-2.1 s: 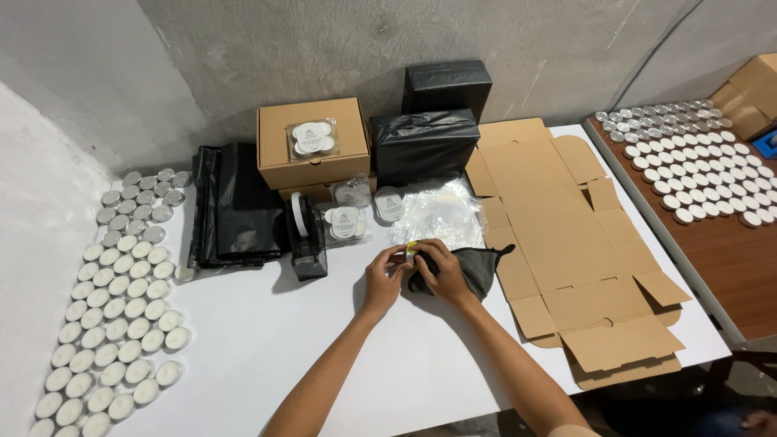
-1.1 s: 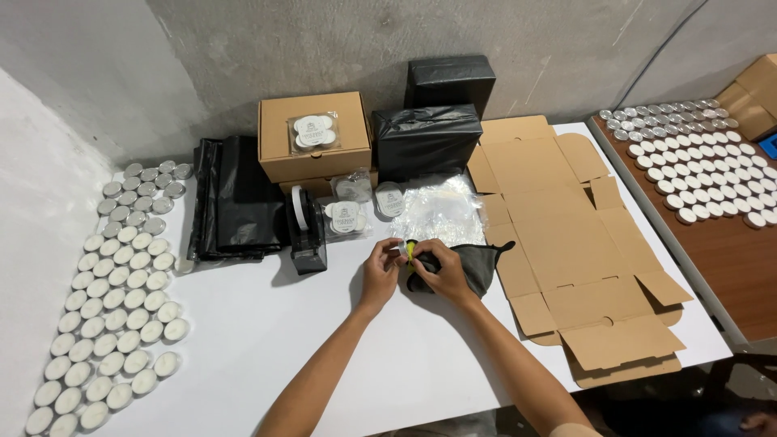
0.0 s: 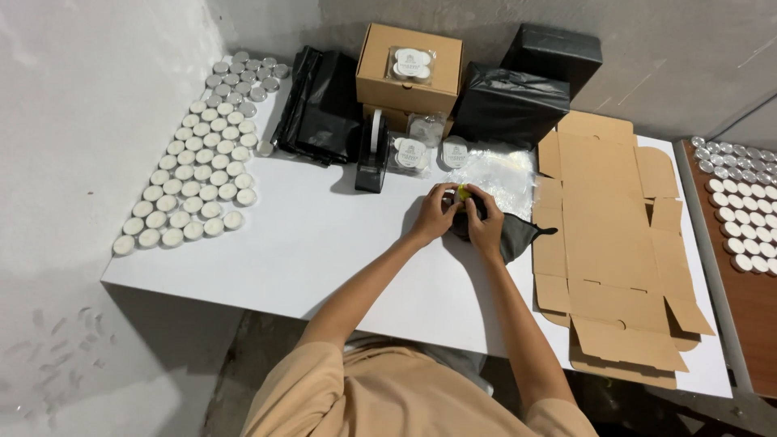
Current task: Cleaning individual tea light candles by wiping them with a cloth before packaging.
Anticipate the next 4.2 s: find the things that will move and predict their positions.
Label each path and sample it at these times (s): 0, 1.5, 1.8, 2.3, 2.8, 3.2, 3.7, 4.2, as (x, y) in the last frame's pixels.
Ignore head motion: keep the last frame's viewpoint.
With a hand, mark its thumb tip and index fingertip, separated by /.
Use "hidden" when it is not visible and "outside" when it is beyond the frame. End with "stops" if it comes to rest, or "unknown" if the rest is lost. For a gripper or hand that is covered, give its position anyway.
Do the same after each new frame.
dark gray and yellow cloth: (503, 231) (507, 228) (507, 227) (506, 224) (505, 222) (506, 218) stops
right hand: (469, 196)/(468, 183) (481, 200)/(476, 191) (480, 198)/(474, 193) (469, 197)/(471, 190) (466, 193)/(469, 184) (476, 180)/(467, 176) (472, 180)/(464, 179) (469, 182)/(464, 182)

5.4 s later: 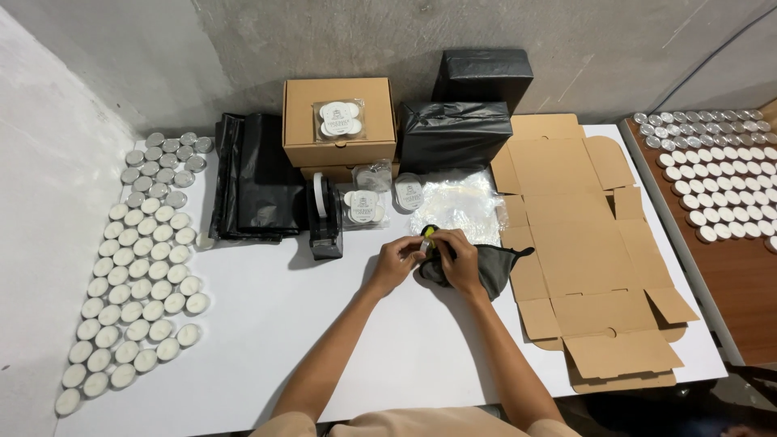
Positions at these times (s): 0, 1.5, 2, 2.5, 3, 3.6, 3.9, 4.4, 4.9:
left hand: (428, 250)/(427, 239) (423, 248)/(419, 235) (415, 246)/(416, 230) (413, 241)/(416, 228) (418, 248)/(421, 234) (409, 238)/(414, 224) (422, 246)/(424, 231) (421, 244)/(422, 230) (415, 240)/(417, 226)
right hand: (438, 237)/(429, 235) (430, 231)/(422, 229) (419, 250)/(414, 248) (425, 244)/(426, 237) (430, 236)/(423, 231) (423, 252)/(425, 236) (432, 231)/(434, 227) (431, 240)/(422, 229) (421, 250)/(416, 243)

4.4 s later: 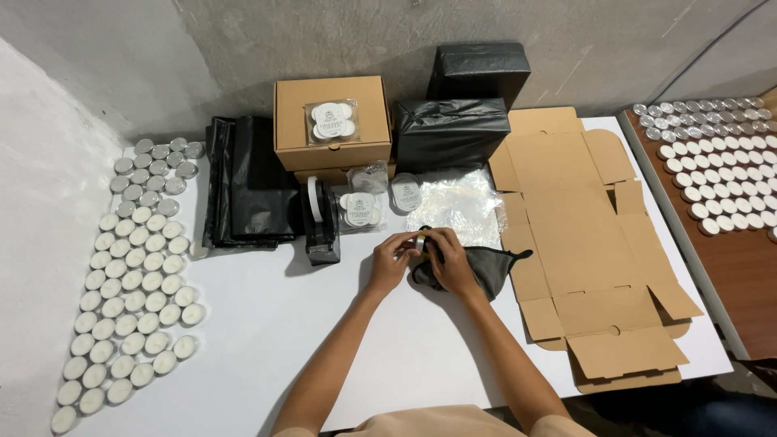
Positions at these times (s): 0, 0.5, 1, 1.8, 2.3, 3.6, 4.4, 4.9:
right hand: (430, 242)/(420, 232) (420, 253)/(415, 246) (422, 246)/(425, 236) (430, 237)/(423, 231) (421, 249)/(420, 243) (421, 249)/(421, 249) (433, 237)/(428, 235) (426, 240)/(427, 236)

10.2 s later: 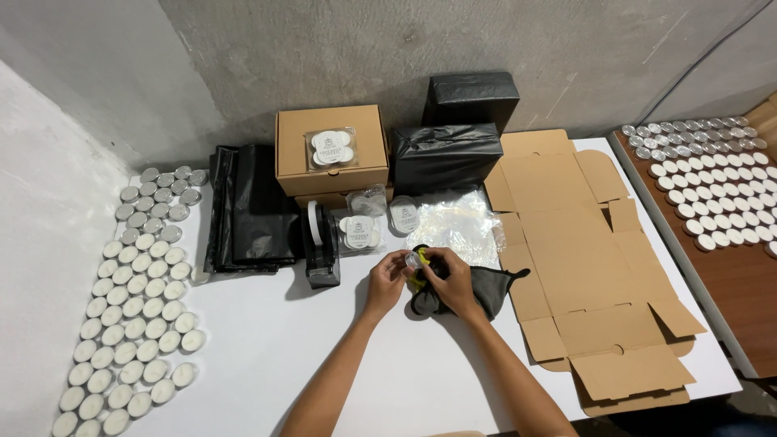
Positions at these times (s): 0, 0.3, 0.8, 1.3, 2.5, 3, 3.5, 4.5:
right hand: (424, 262)/(424, 252) (425, 264)/(428, 246) (429, 258)/(425, 252) (424, 263)/(421, 260) (423, 257)/(418, 252) (422, 257)/(414, 248) (423, 258)/(415, 250) (418, 272)/(414, 272)

